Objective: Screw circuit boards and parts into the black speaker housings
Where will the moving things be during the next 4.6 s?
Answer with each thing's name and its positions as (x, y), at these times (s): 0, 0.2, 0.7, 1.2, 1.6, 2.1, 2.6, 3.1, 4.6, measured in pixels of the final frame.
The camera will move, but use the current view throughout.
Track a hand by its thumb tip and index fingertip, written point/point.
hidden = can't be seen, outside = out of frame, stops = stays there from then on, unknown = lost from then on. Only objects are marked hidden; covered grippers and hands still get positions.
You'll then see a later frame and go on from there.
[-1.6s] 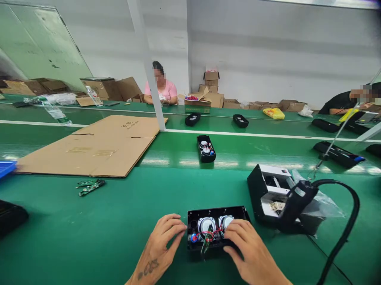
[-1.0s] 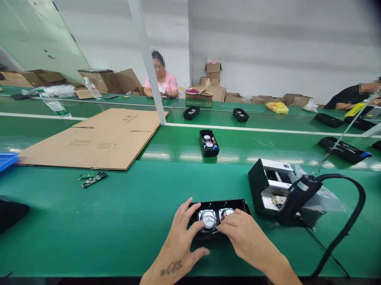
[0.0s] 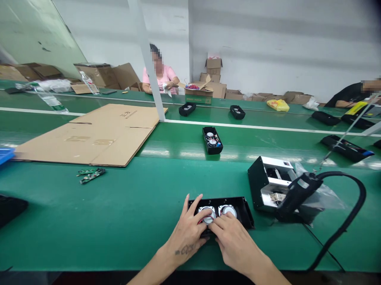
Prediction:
black speaker housing: (220, 216) (222, 206) (219, 204) (219, 203) (219, 204) (221, 207) (220, 214) stops
black corded electric screwdriver: (298, 196) (298, 196) (298, 196) (298, 196) (298, 196) (298, 196) (304, 202) (339, 197) (310, 232)
left hand: (206, 234)/(212, 227) (207, 228)/(208, 220) (210, 217)/(198, 210) (213, 215)/(200, 209) (212, 216)/(199, 210) (210, 228)/(207, 222) (211, 234)/(204, 230) stops
right hand: (222, 234)/(210, 232) (217, 223)/(211, 217) (213, 214)/(214, 210) (211, 214)/(213, 208) (210, 217)/(216, 209) (232, 203)/(226, 194) (285, 194)/(291, 193) (305, 183)/(314, 191) (279, 218)/(285, 215)

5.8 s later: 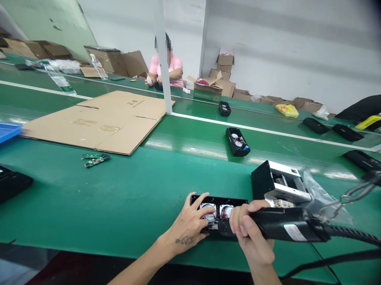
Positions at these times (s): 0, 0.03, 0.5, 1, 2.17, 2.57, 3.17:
black corded electric screwdriver: (275, 224) (275, 224) (278, 226) (277, 226) (257, 215) (240, 217) outside
left hand: (209, 233)/(208, 227) (209, 233)/(208, 227) (208, 233)/(206, 227) (209, 232)/(207, 227) (212, 231)/(212, 225) (212, 228)/(218, 219) (208, 227)/(208, 223)
right hand: (248, 214)/(252, 213) (248, 214)/(252, 213) (250, 215)/(253, 214) (249, 215)/(252, 214) (226, 210)/(232, 207) (210, 214)/(218, 215) (323, 211)/(336, 210)

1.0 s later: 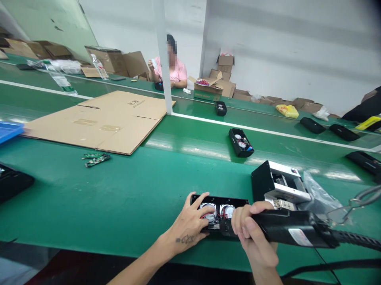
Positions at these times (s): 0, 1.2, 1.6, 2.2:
black corded electric screwdriver: (279, 227) (258, 216) (241, 218) outside
left hand: (209, 233)/(207, 227) (212, 232)/(212, 225) (212, 228)/(219, 220) (208, 227)/(208, 224)
right hand: (250, 216)/(254, 215) (227, 211)/(233, 208) (211, 215)/(219, 215) (324, 212)/(338, 211)

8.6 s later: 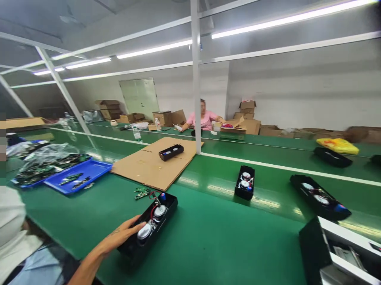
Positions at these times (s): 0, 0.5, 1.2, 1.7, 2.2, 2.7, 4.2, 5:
black speaker housing: (150, 226) (216, 249) outside outside outside outside (252, 278) (259, 282)
left hand: (147, 218)/(143, 213) (207, 251)/(207, 236) outside/(221, 278) outside outside outside outside outside

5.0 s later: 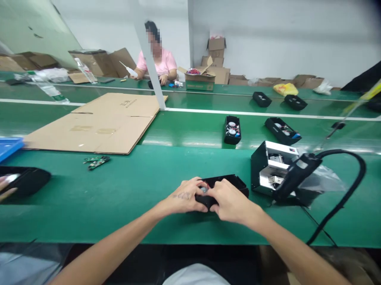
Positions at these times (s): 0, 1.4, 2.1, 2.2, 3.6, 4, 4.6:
black corded electric screwdriver: (296, 177) (324, 198) (296, 196) (294, 195) (307, 200) (278, 194) (247, 187)
left hand: (206, 214)/(204, 208) (211, 209)/(209, 203) (211, 209)/(209, 203) (211, 208)/(209, 203) (216, 211)/(211, 205) (216, 211)/(214, 205) (217, 210)/(218, 202)
right hand: (213, 206)/(206, 198) (292, 189)/(297, 182) (262, 188)/(269, 186) (260, 189)/(267, 186) (268, 192)/(273, 188) unknown

